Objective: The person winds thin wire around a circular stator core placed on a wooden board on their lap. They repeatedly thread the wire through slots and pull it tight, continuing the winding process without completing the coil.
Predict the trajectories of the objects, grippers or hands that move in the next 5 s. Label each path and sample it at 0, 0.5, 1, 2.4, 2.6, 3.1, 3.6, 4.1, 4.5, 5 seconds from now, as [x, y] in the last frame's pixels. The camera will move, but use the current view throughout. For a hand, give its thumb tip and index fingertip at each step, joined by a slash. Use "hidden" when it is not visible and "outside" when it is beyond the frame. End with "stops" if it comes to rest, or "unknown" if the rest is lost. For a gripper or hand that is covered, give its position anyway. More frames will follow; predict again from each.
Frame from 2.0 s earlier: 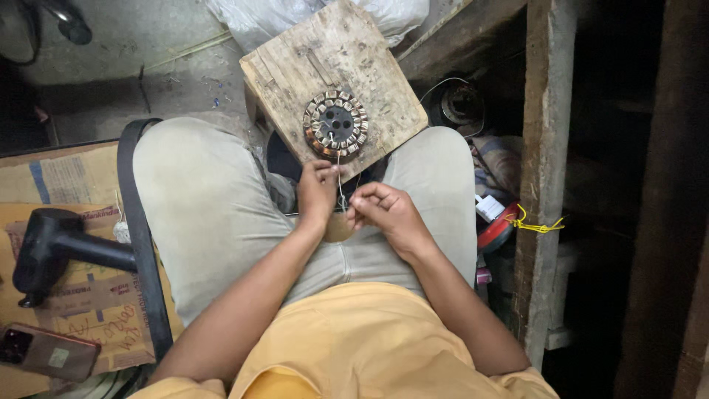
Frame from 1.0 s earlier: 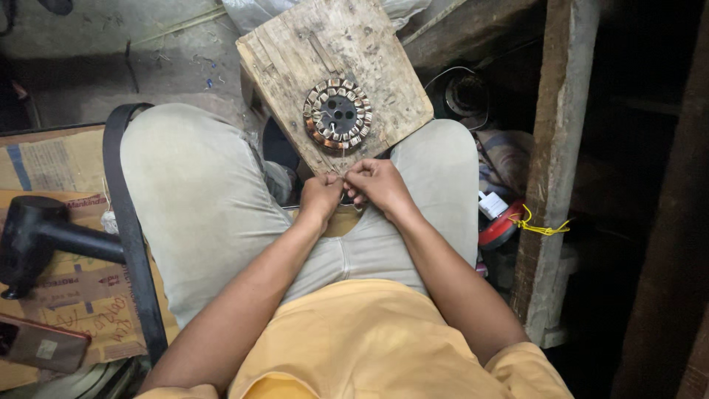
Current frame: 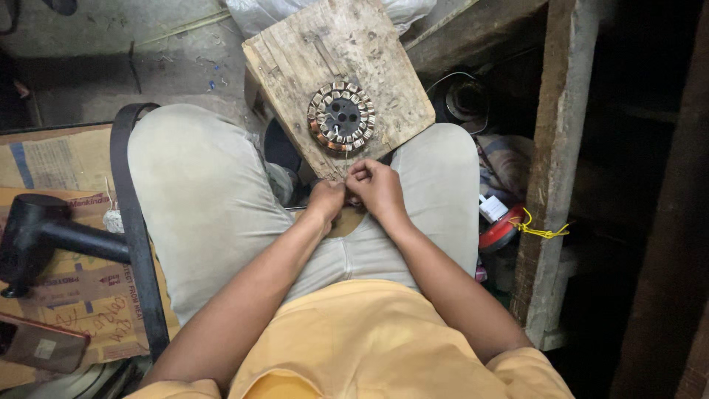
right hand: [347, 179]/[349, 173] [350, 177]/[350, 148] [351, 176]/[345, 153] [353, 174]/[351, 154] [352, 174]/[350, 154] [359, 174]/[351, 152] [351, 178]/[350, 168] [351, 176]/[348, 166] [349, 166]/[350, 155] [346, 165]/[355, 149]

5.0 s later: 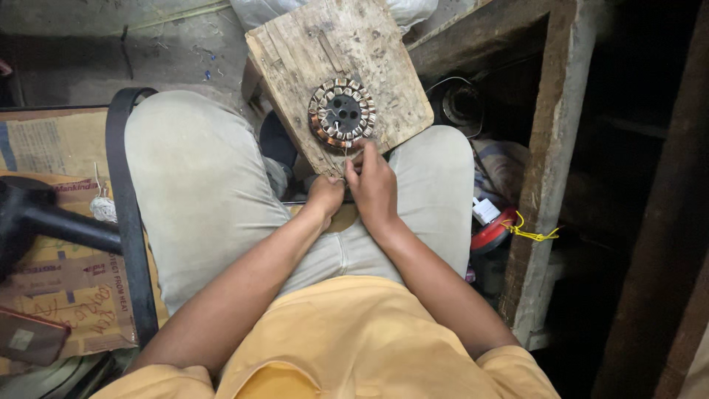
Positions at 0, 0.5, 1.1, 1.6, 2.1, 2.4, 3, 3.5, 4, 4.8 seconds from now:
thin white winding thread: [345, 170] [342, 170] [343, 165] [344, 166] [356, 207] [354, 202] [345, 181] [343, 174] stops
left hand: [342, 181]/[345, 190] [342, 179]/[345, 190] [341, 179]/[347, 189] [346, 181]/[344, 190] [330, 151]/[350, 159] [343, 153]/[350, 156] [348, 172]/[351, 180] [343, 180]/[348, 190] stops
right hand: [347, 161]/[357, 145] [344, 155]/[347, 129] [357, 114]/[359, 111] [407, 90]/[412, 89] [399, 219]/[386, 217] [391, 246]/[378, 247] [357, 163]/[352, 156] [342, 163]/[345, 163] [345, 162]/[346, 162] [341, 152]/[355, 137]

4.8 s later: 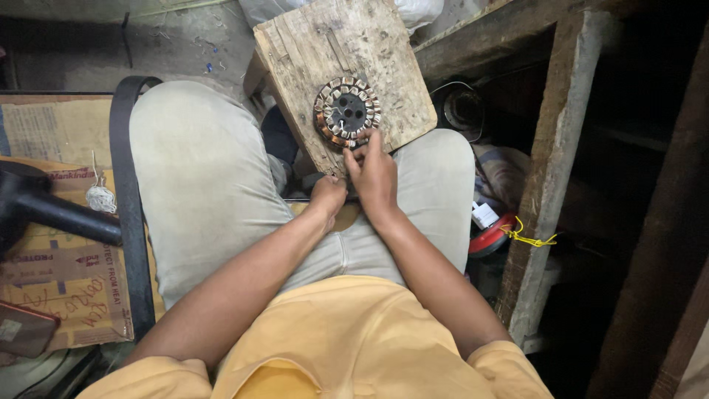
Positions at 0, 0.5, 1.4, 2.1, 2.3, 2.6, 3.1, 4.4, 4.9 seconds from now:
thin white winding thread: [346, 172] [346, 171] [345, 170] [345, 170] [346, 171] [347, 175] [349, 171] [354, 201] [350, 194]
left hand: [344, 179]/[348, 189] [346, 179]/[349, 192] [345, 179]/[351, 188] [345, 178]/[349, 190] [345, 176]/[349, 192] [345, 177]/[349, 190] [347, 177]/[350, 187] [341, 150]/[345, 153] [349, 145]/[349, 144]
right hand: [346, 151]/[361, 137] [344, 157]/[352, 157] [345, 154]/[355, 155] [345, 151]/[357, 138] [346, 152]/[353, 120] [347, 145]/[349, 133] [363, 97]/[367, 94] [389, 208]/[373, 202] [408, 180]/[403, 168]

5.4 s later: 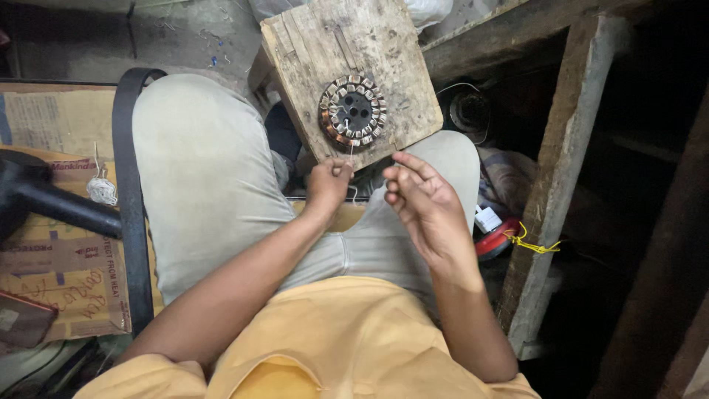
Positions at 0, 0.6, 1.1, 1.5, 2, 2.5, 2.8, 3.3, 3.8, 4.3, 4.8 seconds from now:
thin white winding thread: [354, 191] [347, 168] stops
left hand: [350, 164]/[350, 167] [344, 171]/[349, 177] [345, 172]/[349, 181] [345, 173]/[348, 179] [344, 173]/[351, 180] [344, 170]/[350, 178] [344, 171]/[351, 184] [344, 171]/[352, 180] stops
right hand: [403, 173]/[396, 156] [351, 164]/[353, 162] [350, 160]/[348, 163] [348, 151]/[356, 154] [347, 150]/[356, 156] [347, 152]/[357, 153] [347, 149]/[356, 151] [345, 155]/[354, 155] [350, 161]/[352, 149] [350, 160]/[352, 150] [350, 157]/[362, 155]

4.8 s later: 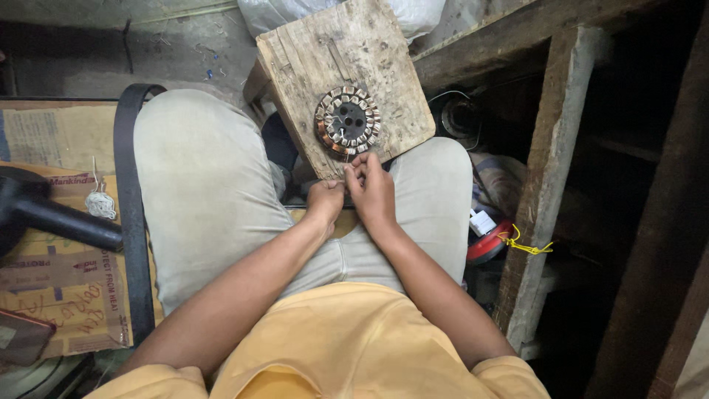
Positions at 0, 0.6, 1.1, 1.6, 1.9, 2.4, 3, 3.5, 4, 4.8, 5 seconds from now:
thin white winding thread: [343, 175] [345, 175] [344, 173] [344, 174] [343, 174] [344, 174] [347, 174] [344, 170] [341, 169] [361, 210] [350, 203]
left hand: [343, 178]/[351, 184] [342, 180]/[348, 187] [341, 182]/[348, 188] [342, 180]/[349, 185] [343, 180]/[350, 188] [343, 179]/[348, 189] [342, 181]/[345, 185] [341, 181]/[339, 185] [341, 179]/[338, 185] [348, 155]/[353, 161] [344, 161]/[346, 164]
right hand: [346, 166]/[357, 163] [347, 167]/[358, 164] [345, 169]/[355, 165] [347, 163]/[358, 159] [345, 160]/[358, 152] [344, 155]/[351, 135] [356, 138]/[364, 138] [369, 86]/[376, 83] [415, 98]/[405, 104] [412, 278]/[407, 276] [396, 245]/[388, 226]

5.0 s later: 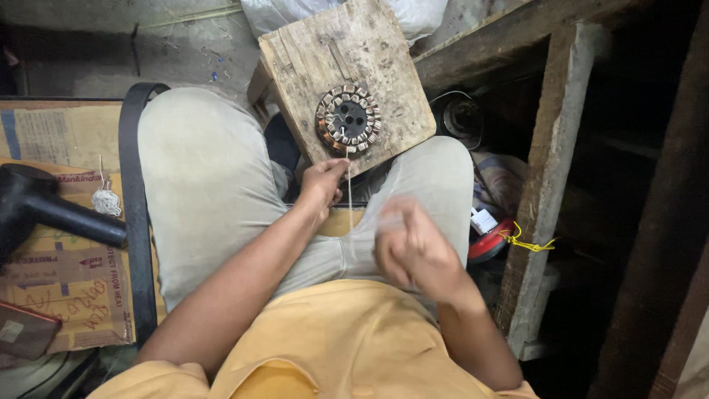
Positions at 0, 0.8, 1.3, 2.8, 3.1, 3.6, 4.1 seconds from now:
thin white winding thread: [350, 202] [347, 162] stops
right hand: [394, 242]/[386, 224] [380, 139]/[380, 137] [364, 143]/[363, 142] [349, 160]/[358, 161] [347, 156]/[359, 145] [346, 154]/[357, 136] [347, 157]/[361, 160]

